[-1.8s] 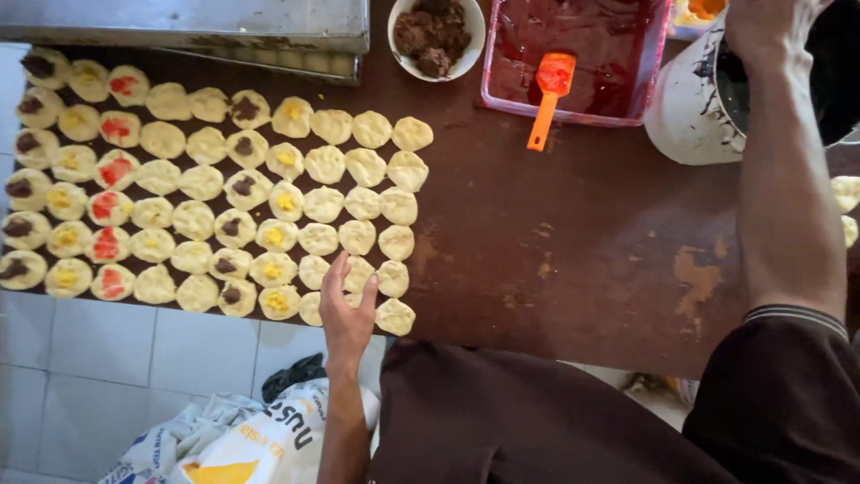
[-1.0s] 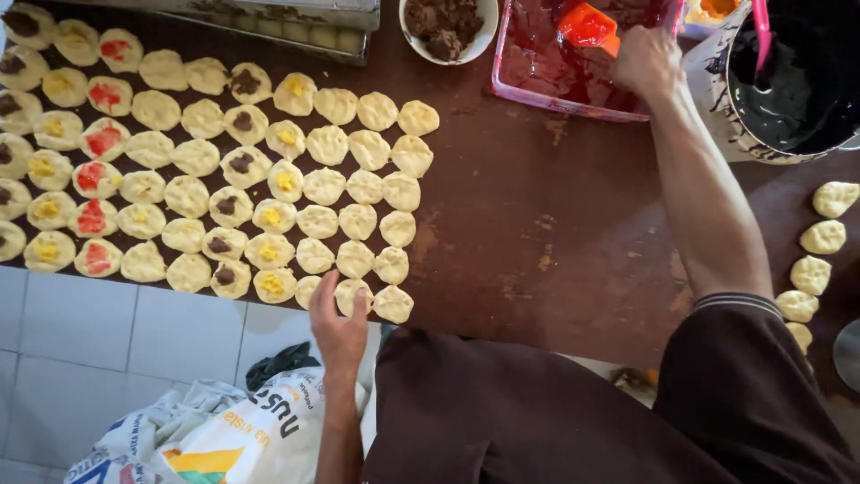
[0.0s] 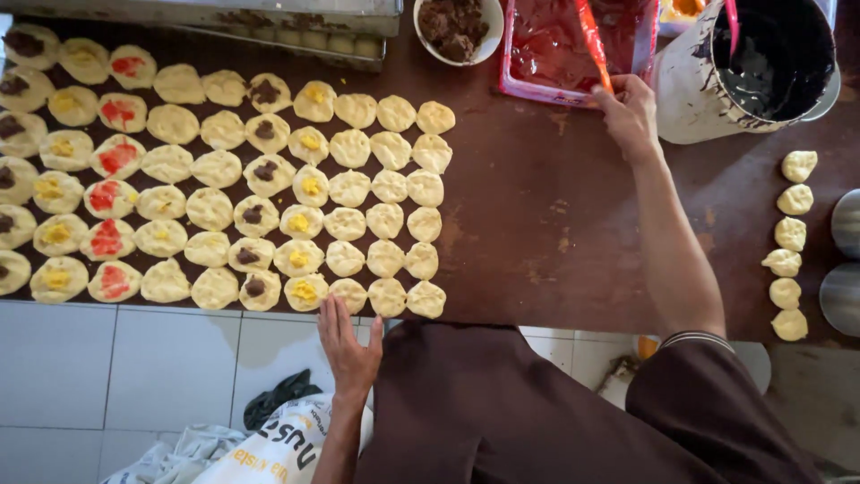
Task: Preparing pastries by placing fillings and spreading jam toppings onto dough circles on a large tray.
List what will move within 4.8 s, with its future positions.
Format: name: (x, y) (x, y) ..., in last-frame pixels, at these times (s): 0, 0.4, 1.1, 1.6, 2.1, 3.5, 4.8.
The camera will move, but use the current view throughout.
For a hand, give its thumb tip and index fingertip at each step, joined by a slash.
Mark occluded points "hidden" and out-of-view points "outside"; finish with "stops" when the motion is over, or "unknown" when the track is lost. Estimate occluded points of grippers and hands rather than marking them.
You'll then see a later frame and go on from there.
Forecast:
orange spatula: (595, 48) (587, 55) (392, 116) (371, 140) (362, 187) (459, 106) (584, 55)
left hand: (378, 321)/(337, 298) (370, 325)/(334, 300) (368, 330)/(342, 303) (373, 333)/(338, 303) (366, 334)/(335, 306) (350, 328)/(334, 311) (357, 322)/(340, 305)
right hand: (591, 94)/(599, 88) (576, 97)/(592, 85) (429, 133)/(418, 118) (416, 153)/(399, 139) (413, 184)/(387, 181) (508, 123)/(504, 112) (585, 85)/(587, 82)

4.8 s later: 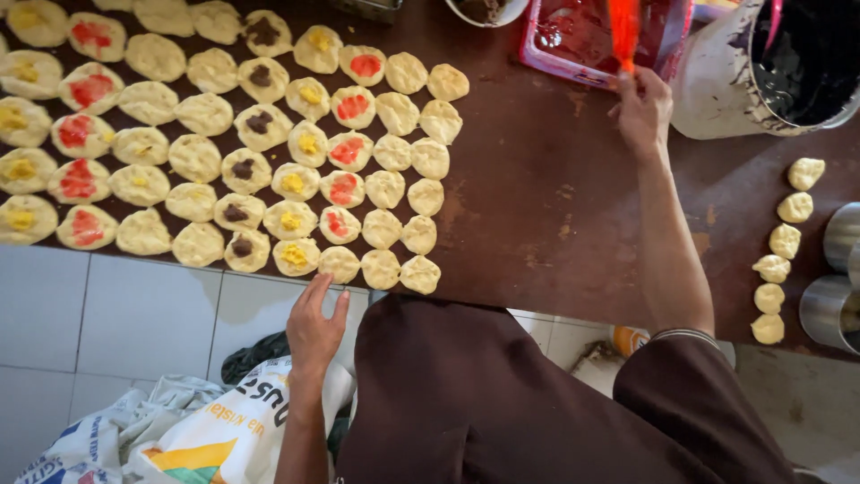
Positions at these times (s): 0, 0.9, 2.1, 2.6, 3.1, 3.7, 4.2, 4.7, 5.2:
orange spatula: (625, 43) (349, 266) (529, 82) stops
pink spatula: (774, 24) hidden hidden hidden hidden outside (838, 154) (825, 128) (578, 65)
left hand: (345, 294)/(329, 275) (278, 310)/(264, 292) (323, 276)/(311, 252) (371, 269)/(361, 246) (376, 265)/(369, 243) (367, 268)/(359, 247) (356, 267)/(349, 246) (333, 275)/(323, 255) (289, 289)/(275, 271)
right hand: (618, 76)/(621, 73) (386, 270)/(368, 262) (624, 87)/(615, 94) unknown

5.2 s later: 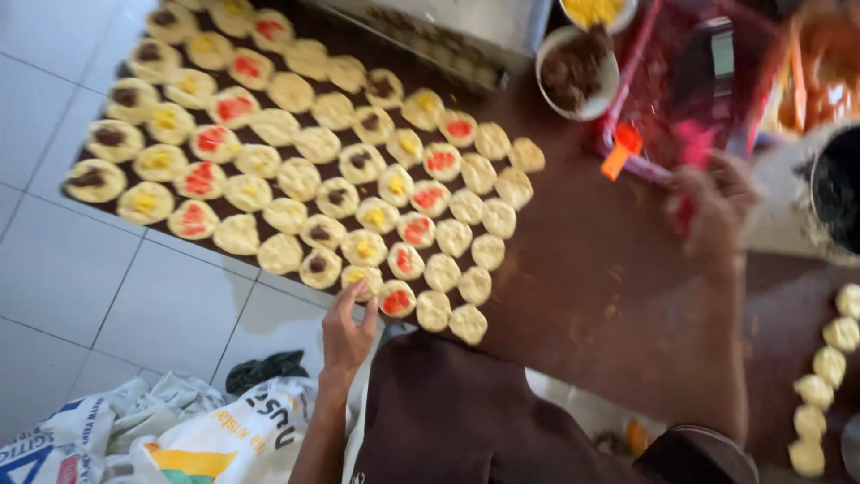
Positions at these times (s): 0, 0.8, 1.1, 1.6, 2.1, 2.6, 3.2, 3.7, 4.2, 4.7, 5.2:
pink spatula: (696, 141) (331, 79) (346, 87) (336, 63) (327, 48) (326, 97) (320, 85) (295, 124) (303, 153) (301, 150) (293, 176)
left hand: (373, 301)/(363, 282) (276, 301)/(265, 282) (275, 297)/(263, 279) (277, 283)/(260, 266) (281, 282)/(264, 262) (279, 280)/(262, 259) (278, 279)/(258, 258) (280, 276)/(256, 255) (296, 272)/(242, 239) stops
right hand: (684, 170)/(691, 162) (362, 99)/(346, 78) (371, 99)/(352, 84) (350, 84)/(350, 75) (339, 75)/(334, 82) (343, 106)/(341, 103) (337, 105)/(337, 95) (335, 135)/(316, 130) (348, 154)/(322, 153) (346, 155)/(322, 153) (322, 177)/(305, 178)

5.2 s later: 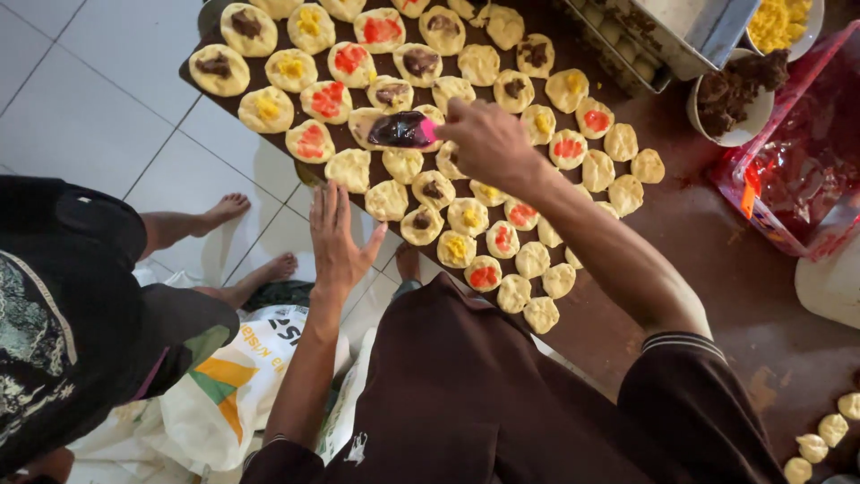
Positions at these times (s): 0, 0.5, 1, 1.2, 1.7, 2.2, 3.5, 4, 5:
pink spatula: (425, 130) (403, 159) (471, 134) (518, 124) (667, 145) (662, 166) outside outside outside
left hand: (384, 228)/(341, 186) (380, 226)/(315, 186) (382, 224)/(322, 183) (383, 226)/(325, 184) (380, 226)/(328, 181) (384, 224)/(331, 181) (374, 199)/(309, 182) (397, 195)/(340, 175) (389, 209)/(339, 182)
right hand: (456, 141)/(434, 136) (437, 170)/(422, 161) (514, 149)/(492, 139) (550, 156)/(539, 136) (668, 176)/(678, 157) (666, 190)/(676, 177) outside outside outside

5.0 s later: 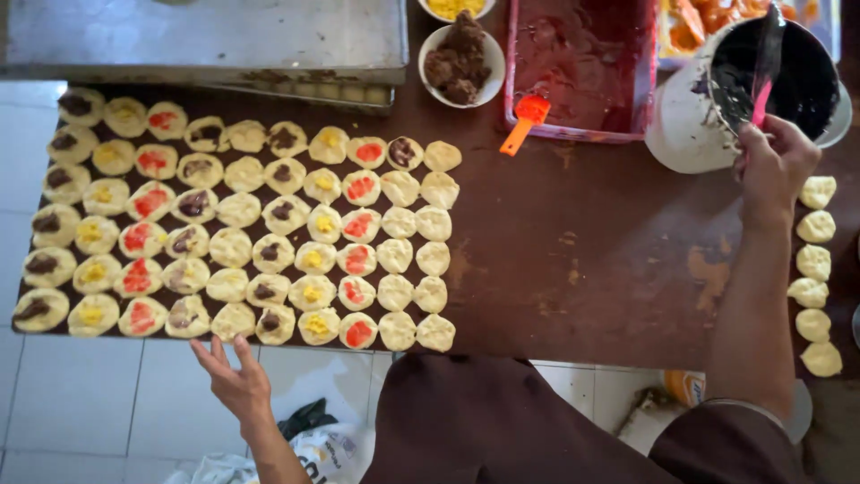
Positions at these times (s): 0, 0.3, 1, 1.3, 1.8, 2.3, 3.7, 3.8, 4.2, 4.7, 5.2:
pink spatula: (765, 81) (644, 113) (422, 203) (437, 186) (426, 197) (431, 226) (415, 250) (404, 256) (428, 258) (405, 298) (408, 330)
left hand: (240, 337)/(189, 341) (226, 339)/(176, 342) (214, 337)/(165, 339) (211, 336)/(162, 340) (215, 334)/(167, 336) (214, 332)/(165, 336) (211, 332)/(162, 337) (210, 332)/(161, 337) (209, 331)/(159, 338) (210, 335)/(161, 341) (198, 348)/(168, 342)
right hand: (747, 125)/(749, 119) (632, 157)/(637, 139) (452, 215)/(433, 205) (448, 215)/(443, 200) (440, 229)/(433, 220) (448, 252)/(444, 232) (436, 271)/(426, 255) (435, 271)/(420, 259) (455, 280)/(440, 265) (446, 298)/(415, 294) (443, 334)/(414, 324)

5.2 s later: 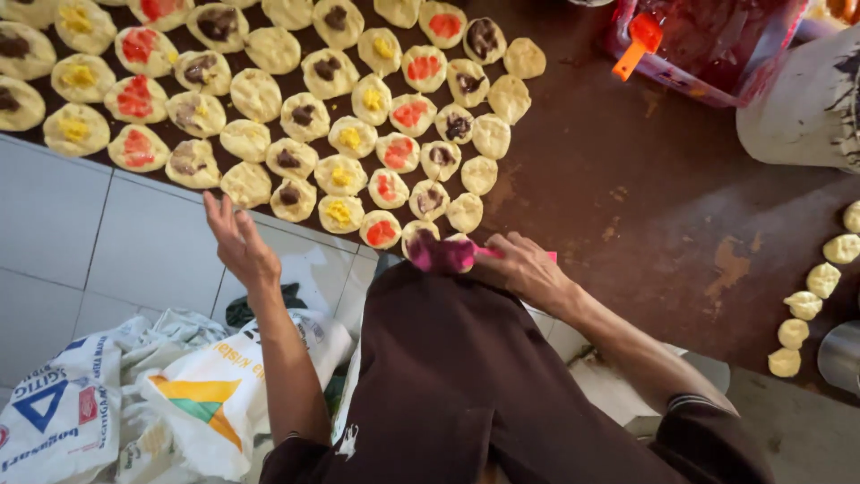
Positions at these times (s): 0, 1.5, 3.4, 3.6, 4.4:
pink spatula: (461, 254) outside stops
left hand: (241, 209)/(203, 192) (627, 186)/(615, 143) (618, 197)/(604, 170) (618, 199)/(604, 167) (431, 165)/(396, 122)
right hand: (500, 269)/(474, 250) outside/(837, 200) outside outside unknown

